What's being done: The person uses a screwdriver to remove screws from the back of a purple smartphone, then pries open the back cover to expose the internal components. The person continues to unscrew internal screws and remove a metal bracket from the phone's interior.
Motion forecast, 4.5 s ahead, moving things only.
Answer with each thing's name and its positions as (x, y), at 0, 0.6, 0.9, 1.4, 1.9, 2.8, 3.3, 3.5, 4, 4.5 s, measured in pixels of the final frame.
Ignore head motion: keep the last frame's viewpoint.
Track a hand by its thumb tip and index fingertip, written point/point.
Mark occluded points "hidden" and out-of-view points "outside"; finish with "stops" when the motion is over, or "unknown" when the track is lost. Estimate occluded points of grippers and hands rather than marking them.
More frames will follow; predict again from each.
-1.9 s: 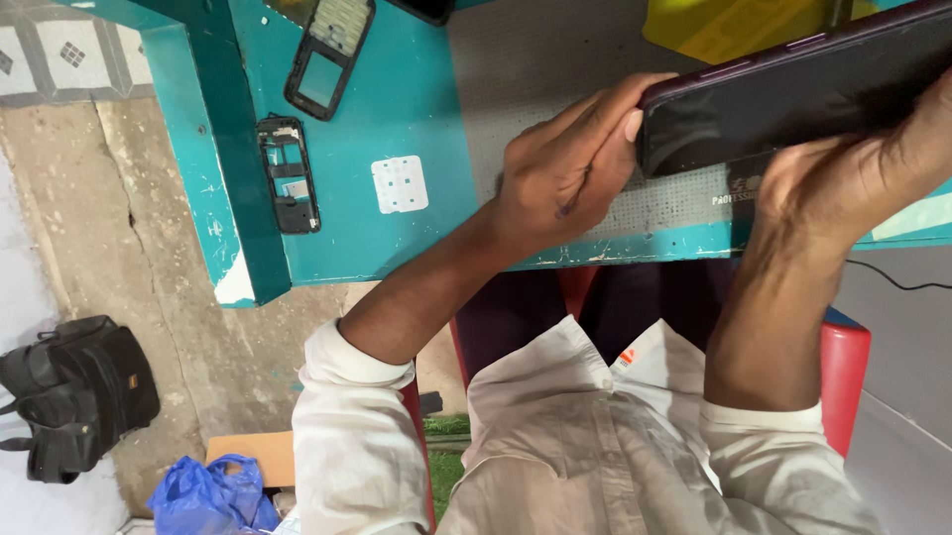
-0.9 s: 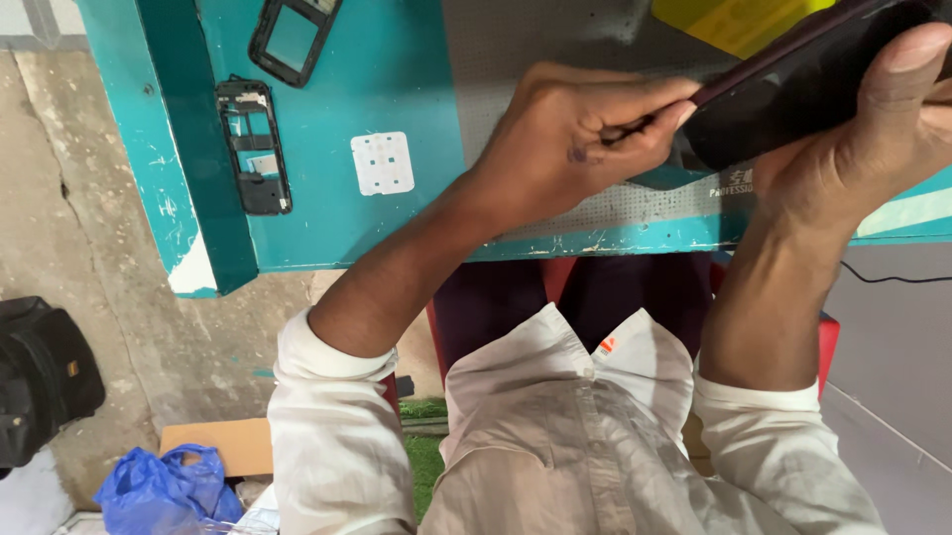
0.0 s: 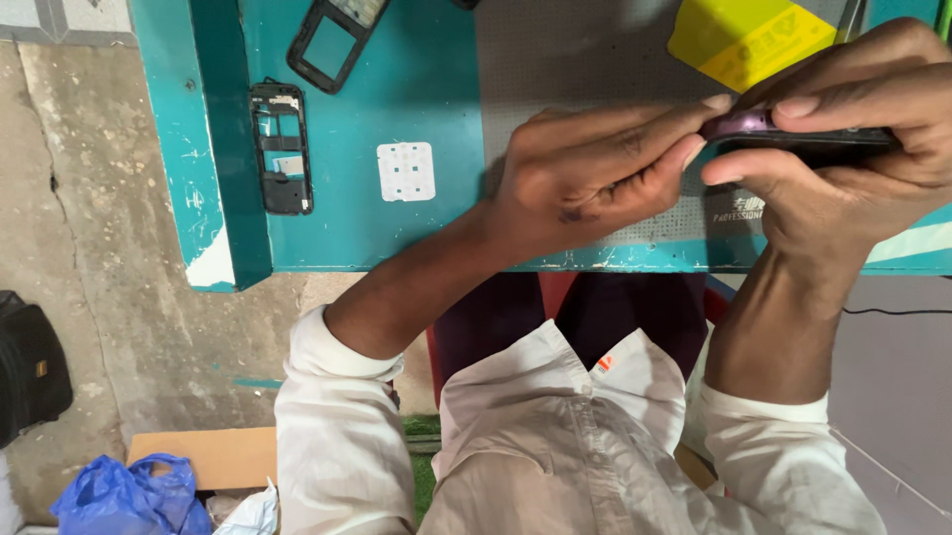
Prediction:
smartphone body: (788, 144) (784, 142) (791, 149) (798, 155) (789, 172) (845, 126) (806, 104) (782, 100) (758, 98) (718, 99)
purple phone back cover: (747, 122) (740, 122) (744, 129) (747, 138) (743, 156) (823, 111) (797, 81) (769, 77) (745, 64) (697, 64)
left hand: (693, 146)/(711, 105) (706, 143)/(716, 106) (715, 146)/(725, 110) (728, 161)/(756, 121) (719, 192)/(745, 157) (713, 180)/(735, 136) (678, 180)/(703, 140) (669, 172)/(692, 133) (707, 118)/(651, 144) (670, 108)/(695, 70)
right hand: (697, 165)/(791, 105) (704, 163)/(786, 106) (715, 176)/(791, 111) (715, 197)/(788, 117) (707, 211)/(781, 136) (798, 152)/(887, 58) outside/(864, 39) (916, 19)/(855, 41) outside/(820, 45) outside/(816, 18)

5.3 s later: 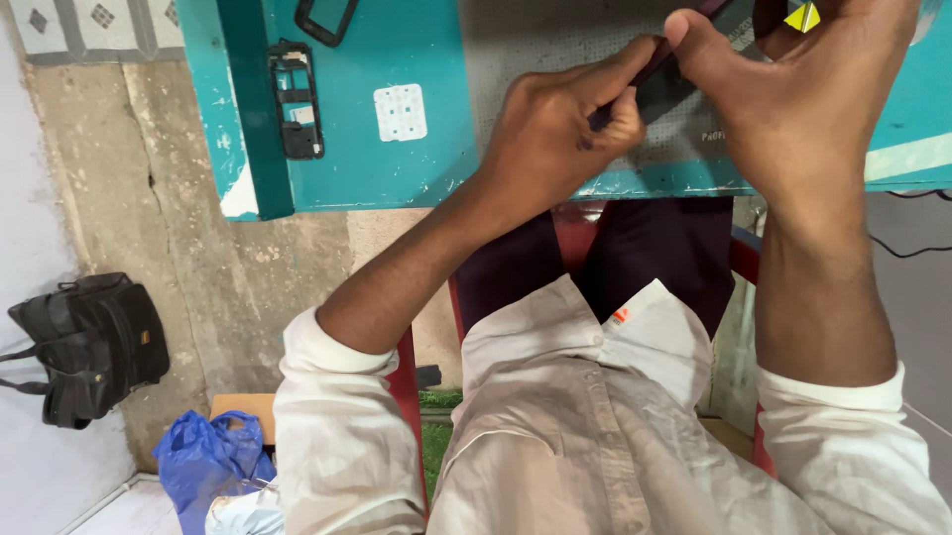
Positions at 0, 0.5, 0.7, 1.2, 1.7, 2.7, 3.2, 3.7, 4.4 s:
smartphone body: (672, 62) (664, 68) (666, 71) (689, 72) (738, 41) (777, 3) (771, 8) (784, 27) hidden
purple phone back cover: (662, 49) (656, 58) (658, 61) (679, 58) (726, 34) outside outside outside (660, 61)
left hand: (625, 101)/(654, 33) (615, 109)/(634, 58) (610, 116)/(631, 67) (611, 116)/(639, 62) (651, 108)/(672, 56) (620, 66)/(646, 0) (626, 100)/(647, 27) (611, 148)/(644, 16) (522, 134)/(607, 16)
right hand: (695, 44)/(755, 1) (709, 32)/(725, 32) (719, 32)/(730, 39) (743, 25)/(760, 36) outside (781, 42)/outside (773, 30)/outside (733, 39)/outside (678, 117)/outside

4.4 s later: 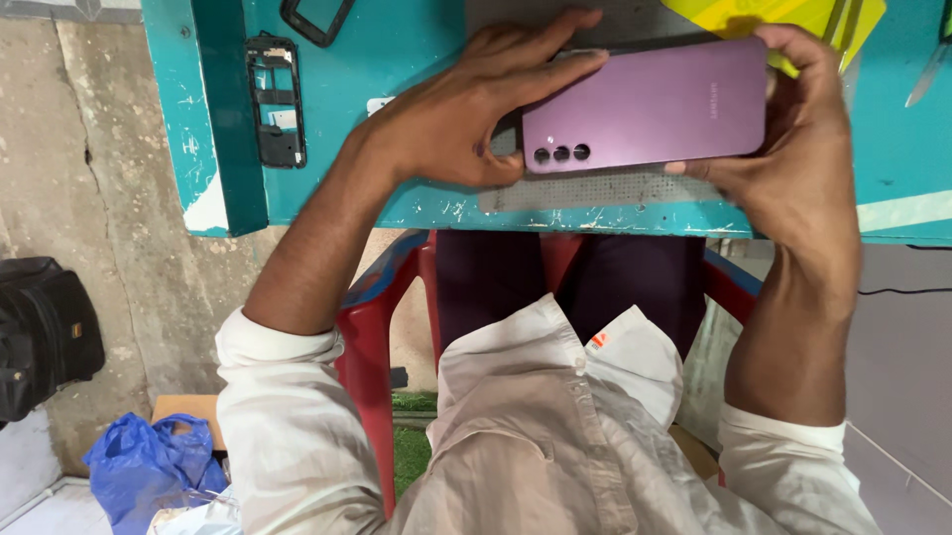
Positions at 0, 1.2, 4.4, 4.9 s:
purple phone back cover: (644, 107) (632, 112) (647, 78) (648, 72)
left hand: (507, 162)/(596, 61) (521, 160)/(571, 27) (574, 157)/(583, 55) (575, 133)/(578, 48)
right hand: (658, 160)/(751, 43) (688, 180)/(745, 68) unknown

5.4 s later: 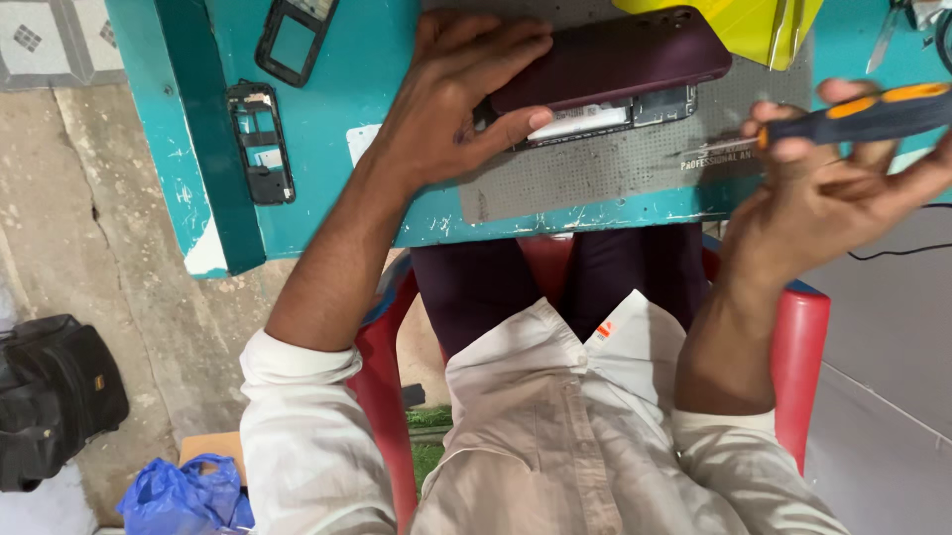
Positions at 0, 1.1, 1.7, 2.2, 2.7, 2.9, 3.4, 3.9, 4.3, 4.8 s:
purple phone back cover: (610, 64) (603, 64) (603, 64) (599, 65) (598, 66) (596, 63) stops
black and orange screwdriver: (840, 123) (734, 129) (735, 130) (701, 94) (684, 95) (682, 86) (674, 92) (661, 104) (674, 102) (683, 94)
left hand: (548, 126)/(541, 46) (550, 127)/(538, 50) (548, 126)/(539, 50) (549, 125)/(538, 47) (545, 126)/(538, 44) (543, 120)/(534, 49) (545, 114)/(511, 85) (539, 114)/(510, 80) stops
right hand: (777, 125)/(951, 116) (676, 120)/(824, 134) (682, 117)/(830, 133) (654, 118)/(758, 77) (637, 118)/(724, 66) (640, 113)/(721, 67) (646, 111)/(706, 83) (627, 114)/(691, 89) (653, 99)/(697, 86) (665, 112)/(726, 72)

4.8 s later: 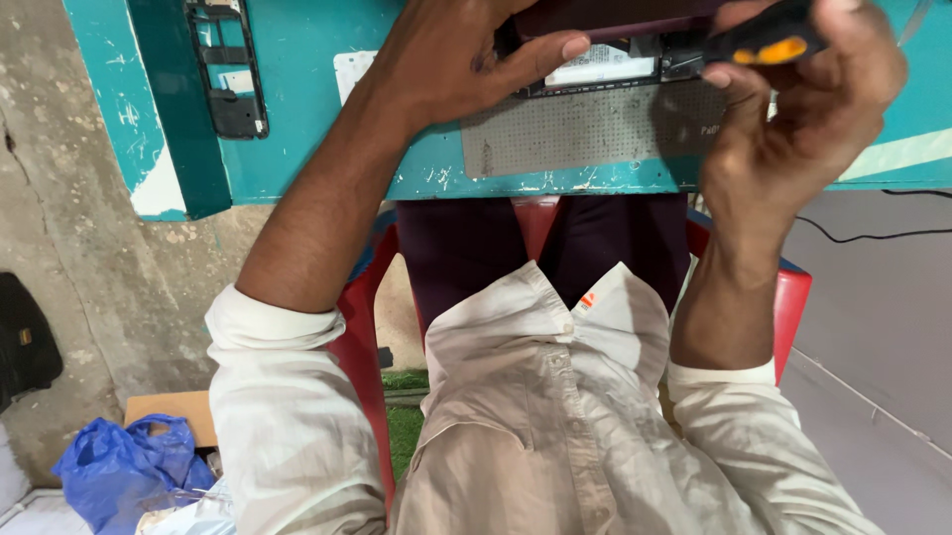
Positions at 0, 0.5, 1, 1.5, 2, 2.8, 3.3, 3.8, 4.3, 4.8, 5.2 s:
purple phone back cover: (637, 12) (638, 10) (648, 3) (650, 3) outside stops
black and orange screwdriver: (756, 42) (759, 46) (772, 33) (769, 45) (780, 30) (769, 33) (780, 37) (773, 36) (773, 49) (770, 38) (816, 33)
left hand: (577, 62)/(538, 17) (578, 65)/outside (585, 54)/outside (581, 56)/outside (581, 55)/outside (586, 53)/outside (580, 50)/outside (583, 56)/outside (580, 53)/outside (579, 55)/outside (572, 49)/outside
right hand: (723, 65)/(824, 14) (714, 55)/(841, 2) (696, 70)/(822, 12) (716, 69)/(829, 10) (696, 68)/outside (703, 67)/outside (698, 79)/(874, 1) (684, 73)/outside (688, 92)/(855, 26) (687, 77)/(846, 7) (728, 64)/(939, 23)

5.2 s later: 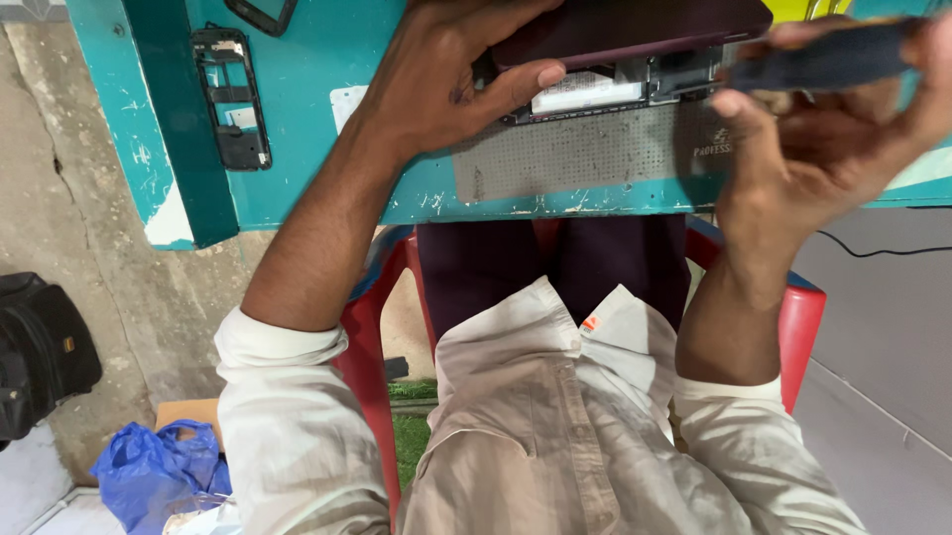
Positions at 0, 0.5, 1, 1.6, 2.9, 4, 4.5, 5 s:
black and orange screwdriver: (796, 67) (757, 72) (759, 67) (760, 48) (761, 51) (718, 28) (714, 29) (710, 43)
left hand: (555, 82)/(543, 4) (555, 86)/(546, 5) (557, 86)/(544, 9) (555, 83)/(544, 8) (550, 54)/(542, 32) (521, 9)/(514, 43) (502, 8)/(520, 31) (518, 6)/(511, 49)
right hand: (714, 93)/(915, 62) (687, 84)/(861, 77) (688, 77)/(875, 60) (675, 67)/(861, 39) (678, 59)/(900, 16) (662, 69)/outside (683, 34)/outside (643, 40)/outside

